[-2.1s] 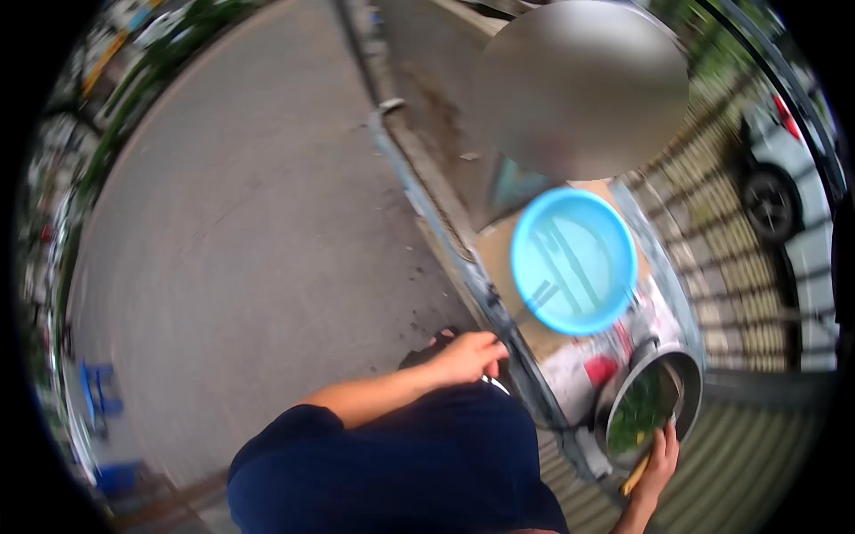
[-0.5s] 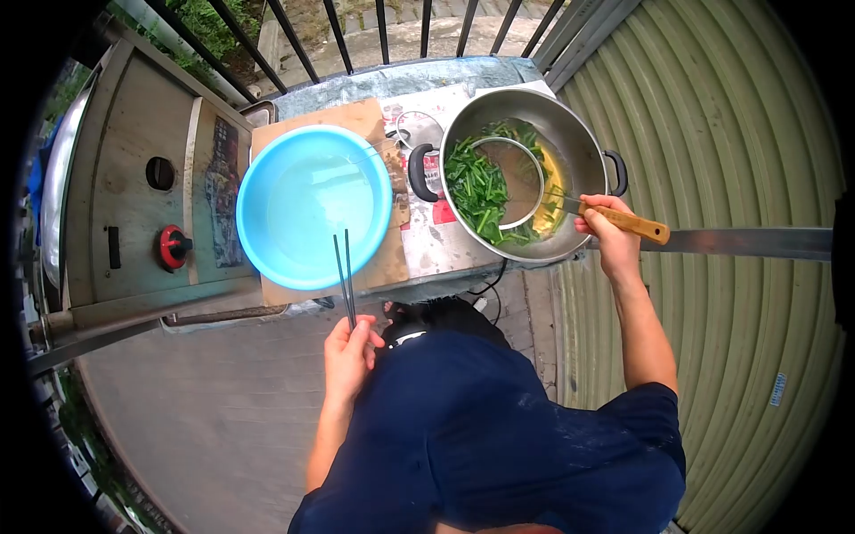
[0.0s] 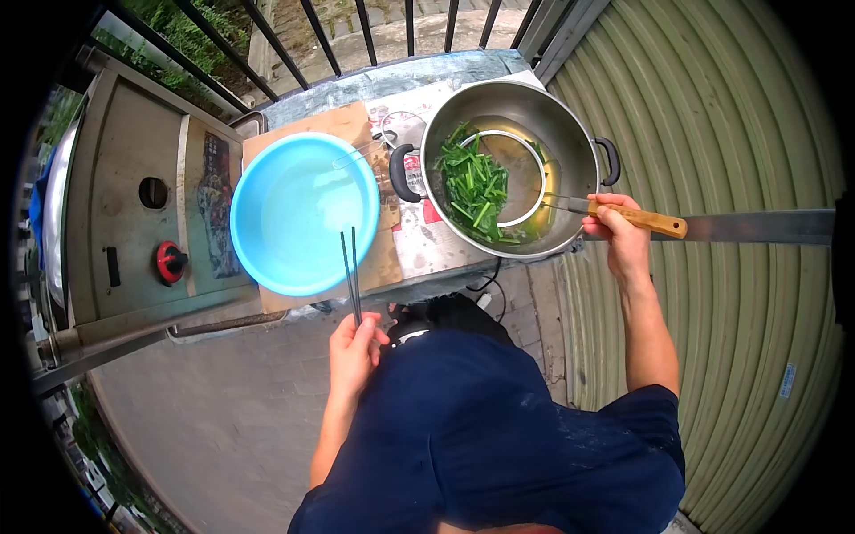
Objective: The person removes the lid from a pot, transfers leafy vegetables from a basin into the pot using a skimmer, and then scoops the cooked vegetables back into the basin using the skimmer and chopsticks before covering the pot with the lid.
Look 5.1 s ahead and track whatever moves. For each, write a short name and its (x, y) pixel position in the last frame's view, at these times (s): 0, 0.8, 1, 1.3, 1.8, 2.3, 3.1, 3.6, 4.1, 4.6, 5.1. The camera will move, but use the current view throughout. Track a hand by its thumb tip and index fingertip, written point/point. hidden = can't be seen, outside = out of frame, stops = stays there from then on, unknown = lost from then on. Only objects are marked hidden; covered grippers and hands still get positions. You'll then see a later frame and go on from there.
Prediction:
mesh skimmer with wooden handle: (512, 182) (531, 168) (528, 189) (521, 182) (535, 135) (517, 118) (543, 150) (489, 178) (494, 177) (519, 166) (528, 169)
pair of black chopsticks: (351, 275) (373, 275) (372, 275) (366, 279) (354, 279) (352, 285) (362, 268) (366, 267) (367, 275) (331, 281) (309, 281)
green leafy vegetables: (474, 184) (497, 200) (478, 199) (474, 186) (486, 182) (486, 182) (486, 182) (455, 192) (458, 180) (489, 160) (503, 159)
left hand: (369, 317)/(379, 317) (386, 315)/(393, 314) (388, 316)/(393, 315) (381, 320)/(387, 318) (369, 321)/(375, 319) (365, 325)/(370, 325) (362, 311)/(378, 312) (365, 310)/(382, 310) (371, 320)/(387, 319) (332, 326)/(345, 325) (307, 325)/(320, 326)
right hand: (602, 206)/(598, 197) (581, 273)/(578, 257) (585, 276)/(583, 262) (581, 257)/(580, 244) (582, 226)/(581, 208) (552, 216)/(544, 198) (594, 207)/(594, 192) (571, 206)/(568, 196) (592, 199)/(588, 190) (616, 216)/(615, 205) (621, 231)/(621, 220)

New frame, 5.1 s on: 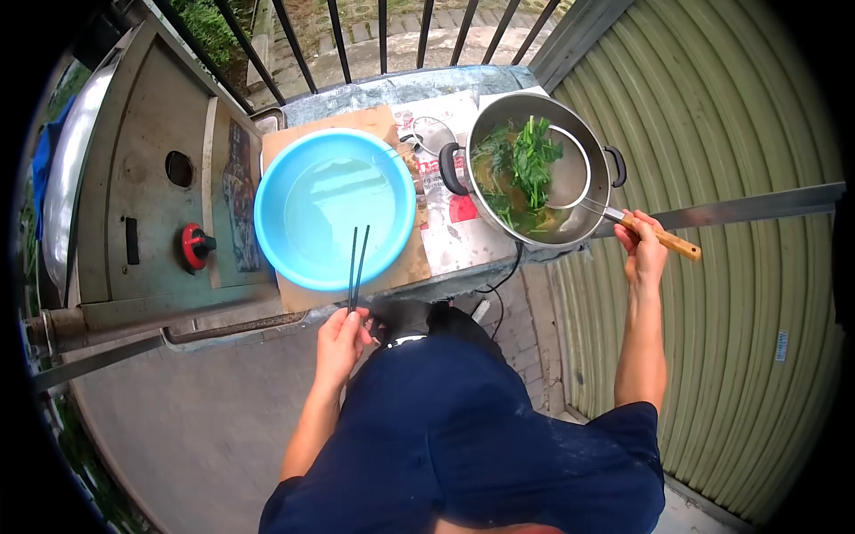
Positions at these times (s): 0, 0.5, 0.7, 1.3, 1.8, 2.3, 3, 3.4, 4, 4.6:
mesh skimmer with wooden handle: (558, 170) (529, 135) (408, 139) (287, 212) (340, 172) (589, 140) (562, 183) (522, 166) (547, 170) (362, 177)
pair of black chopsticks: (357, 268) (342, 277) (321, 289) (296, 314) (297, 297) (348, 261) (364, 258) (359, 259) (368, 269) (316, 301)
green leafy vegetables: (530, 162) (502, 125) (397, 137) (331, 223) stops
left hand: (354, 313)/(367, 315) (340, 321)/(353, 321) (325, 334)/(337, 331) (307, 355)/(318, 351) (307, 339)/(320, 336) (347, 305)/(359, 306) (364, 304)/(375, 305) (361, 306)/(373, 306) (364, 313)/(376, 314) (325, 342)/(337, 339)
right hand: (637, 220)/(636, 211) (639, 204)/(636, 190) (539, 194)/(538, 178) (346, 243)/(332, 236) (463, 184)/(464, 172) (624, 200)/(631, 188) (597, 213)/(604, 205) (585, 194)/(587, 191) (630, 209)/(630, 201) (476, 179)/(475, 167)

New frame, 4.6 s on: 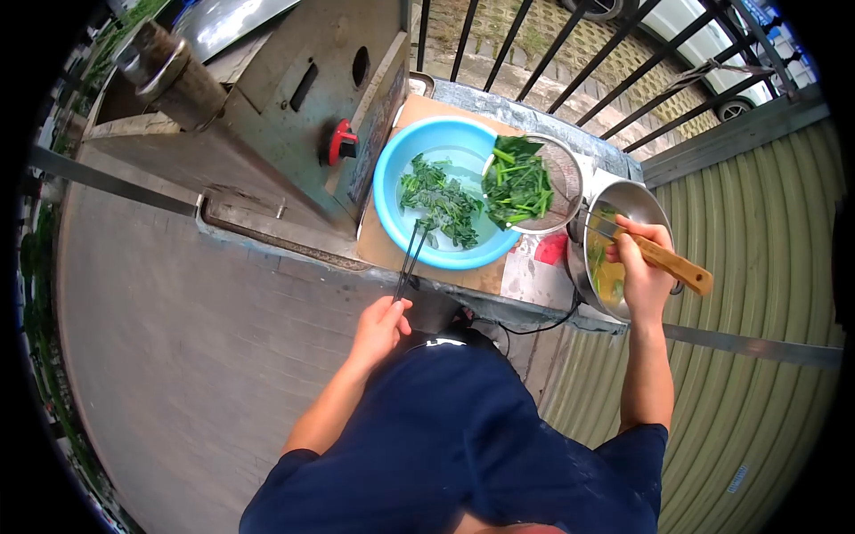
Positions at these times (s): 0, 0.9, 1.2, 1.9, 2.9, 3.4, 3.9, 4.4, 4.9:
mesh skimmer with wooden handle: (545, 186) (499, 189) (644, 211) (640, 247) (654, 281) (626, 242) (662, 272) (678, 260) (632, 263)
pair of black chopsticks: (412, 262) (396, 251) (424, 248) (472, 250) (472, 249) (475, 247) (482, 252) (486, 254) (489, 256)
left hand: (400, 303)/(410, 306) (385, 291)/(397, 295) (410, 286)/(419, 292) (456, 289)/(463, 294) (458, 287)/(464, 292) (459, 286)/(466, 292) (467, 288)/(473, 293) (469, 289)/(475, 296) (474, 291)/(480, 296)
right hand: (630, 237)/(631, 228) (576, 233)/(583, 226) (694, 288)/(696, 284) (661, 288)/(667, 285) (680, 311)/(685, 304) (668, 286)/(668, 284) (688, 310)/(691, 304) (683, 308)/(689, 295) (665, 305)/(665, 300)

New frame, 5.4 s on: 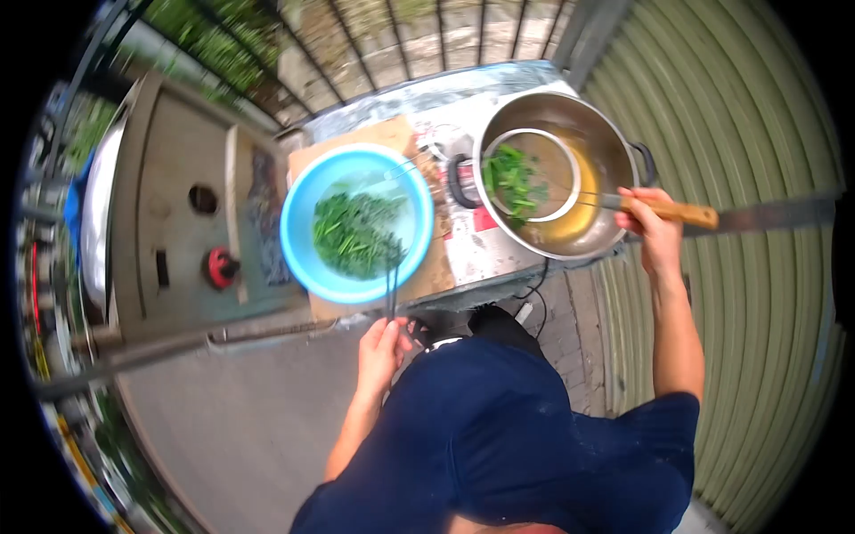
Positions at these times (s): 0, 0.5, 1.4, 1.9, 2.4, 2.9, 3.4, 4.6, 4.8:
mesh skimmer with wooden handle: (534, 178) (521, 135) (302, 224) (346, 190) (602, 154) (572, 183) (563, 140) (560, 147) (576, 151)
pair of black chopsticks: (391, 282) (370, 297) (325, 316) (332, 297) (368, 271) (391, 272) (391, 269) (392, 276) (396, 274)
left hand: (394, 322)/(405, 321) (375, 336)/(386, 336) (335, 353)/(347, 350) (339, 335)/(352, 332) (371, 314)/(383, 313) (392, 311)/(404, 312) (394, 309)/(405, 310) stops
right hand: (635, 200)/(634, 191) (661, 177)/(657, 164) (376, 222)/(370, 209) (470, 192)/(472, 182) (644, 204)/(651, 196) (621, 212)/(626, 205) (655, 179)/(655, 175) (631, 174)/(632, 172) (657, 191)/(658, 183)

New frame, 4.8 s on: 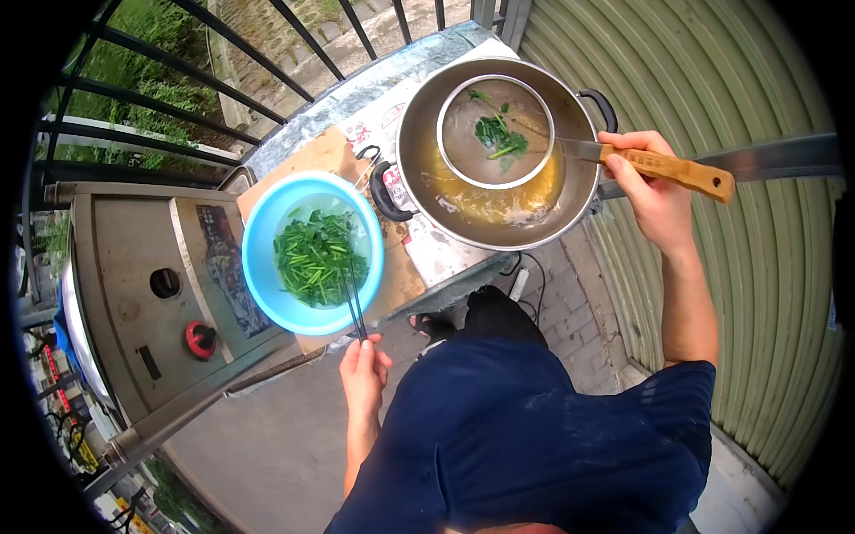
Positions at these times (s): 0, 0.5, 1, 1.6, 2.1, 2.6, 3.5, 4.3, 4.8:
mesh skimmer with wooden handle: (498, 132) (506, 194) (496, 161) (225, 261) (224, 300) (255, 273) (267, 287) (274, 288) (272, 328)
pair of black chopsticks: (354, 303) (361, 297) (351, 311) (283, 346) (273, 338) (307, 356) (328, 361) (347, 376) (343, 379)
domed steel pot lid: (72, 318) (72, 318) (72, 318) (72, 318) (72, 318) (72, 318) (72, 318) (72, 318) (99, 311)
left hand: (366, 341)/(378, 338) (372, 339)/(383, 335) (361, 353)/(374, 349) (316, 369)/(330, 376) (315, 378)/(314, 363) (340, 376)/(340, 371) (344, 393)/(346, 381) (343, 395)/(320, 385) (335, 392)/(330, 384)
right hand: (613, 158)/(613, 145) (589, 205)/(592, 189) (621, 185)/(618, 167) (331, 319)/(307, 314) (306, 348)/(278, 340) (260, 313)/(228, 272) (273, 296)/(260, 270) (145, 295)/(138, 289) (60, 352)/(55, 339)

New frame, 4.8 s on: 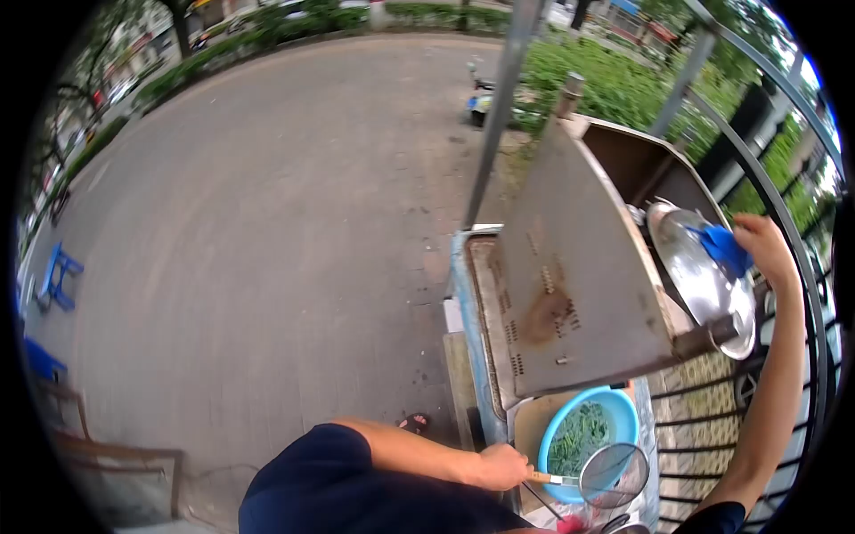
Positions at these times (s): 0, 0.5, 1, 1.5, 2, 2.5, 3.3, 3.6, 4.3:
mesh skimmer with wooden handle: (613, 477) (626, 454) (638, 443) (642, 449) (641, 451) (647, 456) (653, 447) (642, 441) (648, 443)
pair of black chopsticks: (541, 501) (548, 487) (556, 473) (564, 475) (562, 482) (567, 485) (574, 470) (574, 444) (589, 450)
domed steel pot lid: (700, 278) (704, 280) (755, 464) outside outside stops
blue cloth: (723, 248) (732, 255) (701, 468) outside outside stops
small wire strainer: (625, 503) (625, 503) (625, 503) (625, 503) (625, 503) (625, 503) (625, 503) (672, 480) (621, 430)
left hand: (518, 479)/(522, 470) (521, 469)/(528, 457) (537, 465)/(544, 453) (548, 470)/(552, 461) (547, 478)/(550, 470) (551, 479)/(554, 473) (558, 477)/(552, 469) (553, 471)/(548, 462) (567, 480)/(562, 478)

